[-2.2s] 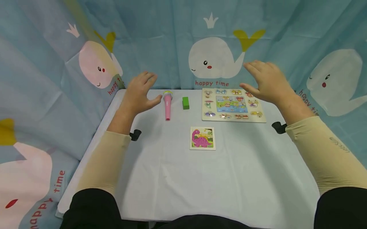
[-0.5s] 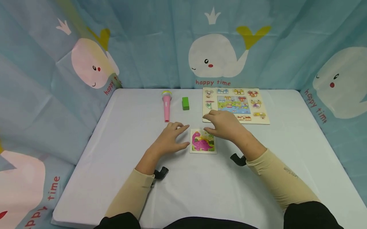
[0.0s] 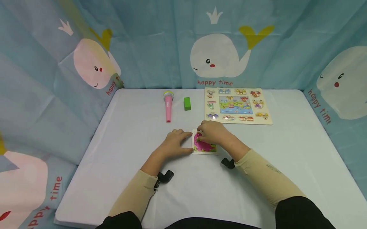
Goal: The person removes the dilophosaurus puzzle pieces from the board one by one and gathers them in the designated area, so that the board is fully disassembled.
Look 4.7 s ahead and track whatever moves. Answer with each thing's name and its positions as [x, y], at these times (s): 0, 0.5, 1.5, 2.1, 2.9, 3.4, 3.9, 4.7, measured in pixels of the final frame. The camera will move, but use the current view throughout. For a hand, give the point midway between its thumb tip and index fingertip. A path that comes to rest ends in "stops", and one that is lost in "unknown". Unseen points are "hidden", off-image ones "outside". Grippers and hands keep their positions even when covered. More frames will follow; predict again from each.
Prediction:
pink dinosaur head puzzle piece: [198, 135] [198, 135] [199, 134] [201, 132] [211, 127] [221, 127] [224, 132] [223, 135]
right hand: [195, 137] [195, 136] [195, 135] [198, 132] [210, 128] [220, 128] [223, 132] [221, 135]

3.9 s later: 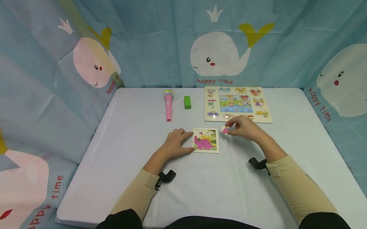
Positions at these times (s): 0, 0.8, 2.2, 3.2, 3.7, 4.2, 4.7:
right hand: [224, 131] [222, 134] [205, 129] [202, 136] [202, 134] [202, 133] [207, 129]

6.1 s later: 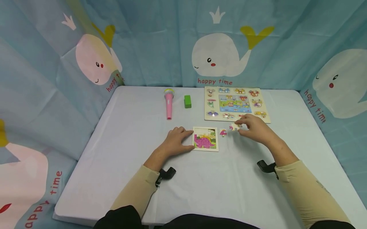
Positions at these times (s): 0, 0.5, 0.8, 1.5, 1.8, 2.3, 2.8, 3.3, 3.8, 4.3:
green foliage corner puzzle piece: [212, 132] [212, 132] [212, 132] [212, 132] [212, 132] [212, 132] [212, 133] [212, 132] [214, 131] [222, 129]
right hand: [234, 129] [234, 133] [233, 134] [227, 128] [220, 128] [210, 133] [209, 134] [210, 134] [214, 130] [221, 129]

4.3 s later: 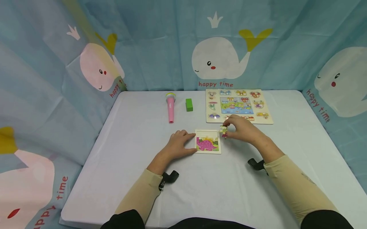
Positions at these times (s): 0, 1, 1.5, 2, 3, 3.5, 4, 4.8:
green foliage corner puzzle piece: [224, 130] [243, 134] [248, 135] [249, 135] hidden hidden [248, 134] [248, 134]
right hand: [222, 131] [243, 134] [248, 135] [248, 134] [224, 129] [214, 131] [203, 136] [199, 141]

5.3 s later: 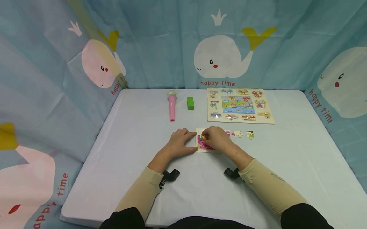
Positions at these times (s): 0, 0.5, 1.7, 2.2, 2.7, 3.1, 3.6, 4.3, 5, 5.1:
pink and green puzzle piece: [201, 139] [204, 137] [227, 133] [228, 139] [227, 142] stops
right hand: [199, 140] [203, 137] [226, 133] [227, 141] [227, 144] [227, 142] [222, 136] [207, 139] stops

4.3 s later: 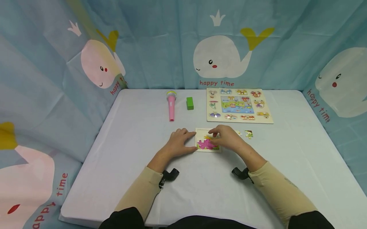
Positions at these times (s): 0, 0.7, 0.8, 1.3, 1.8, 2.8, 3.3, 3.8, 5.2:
pink and yellow puzzle piece: [208, 140] [208, 138] [208, 138] [208, 138] [213, 137] [240, 139] [238, 143] [238, 144] hidden
right hand: [206, 138] [204, 140] [205, 139] [205, 139] [211, 137] [240, 139] [238, 143] [237, 144] [211, 143]

